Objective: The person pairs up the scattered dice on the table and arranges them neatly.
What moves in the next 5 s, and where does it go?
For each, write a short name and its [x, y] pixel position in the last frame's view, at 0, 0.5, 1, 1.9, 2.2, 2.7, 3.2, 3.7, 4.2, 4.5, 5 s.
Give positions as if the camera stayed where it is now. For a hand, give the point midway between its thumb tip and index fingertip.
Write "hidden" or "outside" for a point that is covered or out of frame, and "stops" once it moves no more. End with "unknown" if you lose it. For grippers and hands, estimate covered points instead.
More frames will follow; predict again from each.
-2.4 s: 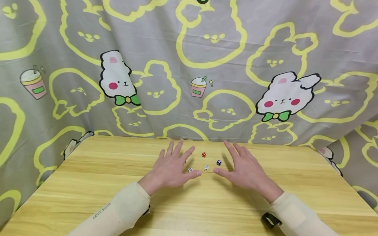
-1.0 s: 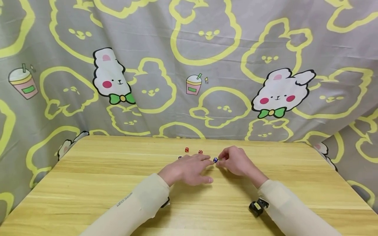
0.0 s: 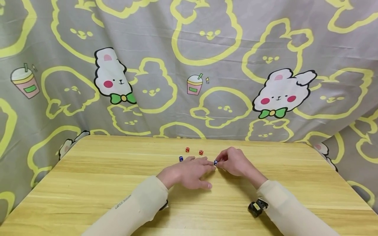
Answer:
blue die: [216, 163] [214, 167] [213, 172] [205, 186] [202, 190] [197, 201] [195, 204] stops
left hand: [215, 178] [215, 182] [212, 183] [206, 191] [203, 195] [197, 206] [194, 208] stops
right hand: [217, 166] [216, 171] [215, 176] [208, 189] [204, 194] [200, 208] stops

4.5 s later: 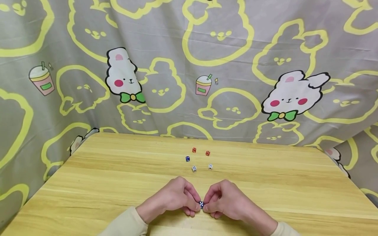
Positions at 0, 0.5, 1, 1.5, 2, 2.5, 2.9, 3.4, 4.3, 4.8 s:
right hand: [205, 211] [205, 211] [205, 211] [205, 211] [205, 211] [206, 207] [206, 184] [203, 169] [198, 157] [193, 156]

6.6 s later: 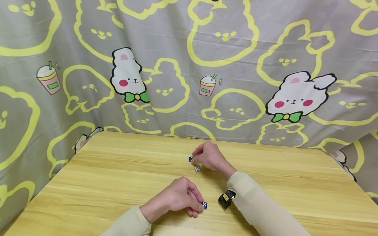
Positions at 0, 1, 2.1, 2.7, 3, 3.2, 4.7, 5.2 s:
blue die: [191, 159] [191, 158] [198, 157] [204, 162] [206, 167] [208, 171] [209, 204] [209, 205]
right hand: [192, 160] [191, 161] [199, 159] [205, 166] [207, 170] [209, 174] [210, 211] [208, 210]

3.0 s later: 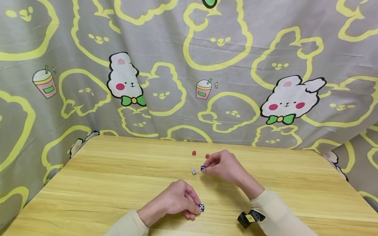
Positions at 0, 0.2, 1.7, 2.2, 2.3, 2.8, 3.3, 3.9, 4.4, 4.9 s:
blue die: [203, 168] [204, 173] [206, 206] stops
left hand: [200, 212] [200, 212] [200, 212] [200, 213] [200, 212] [200, 213] [201, 213] [201, 212] [199, 204] [195, 182]
right hand: [204, 172] [206, 176] [208, 212] [205, 211] [205, 211] [205, 212] [206, 212] stops

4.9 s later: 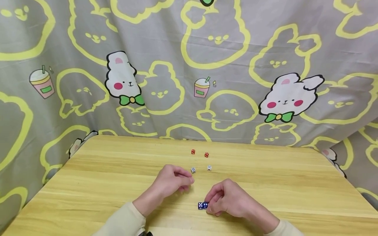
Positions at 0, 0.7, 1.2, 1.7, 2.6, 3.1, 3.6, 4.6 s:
white die: [193, 170] [193, 170] hidden hidden [192, 170] [192, 170] [194, 173] [198, 184]
left hand: [194, 181] [191, 168] [193, 170] [193, 171] [193, 173] [193, 174] [195, 177] [199, 188]

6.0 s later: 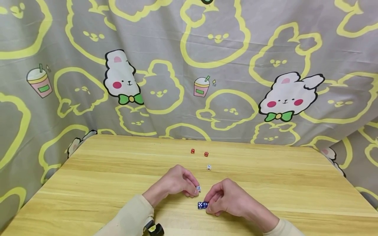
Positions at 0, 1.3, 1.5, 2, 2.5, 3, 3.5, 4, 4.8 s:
white die: [209, 167] [209, 167] [209, 167] [209, 167] [209, 167] [209, 168] [209, 167] [206, 178] [204, 187]
right hand: [206, 210] [206, 207] [207, 201] [211, 179] [212, 169] [210, 169] [210, 171] [207, 182] [205, 192]

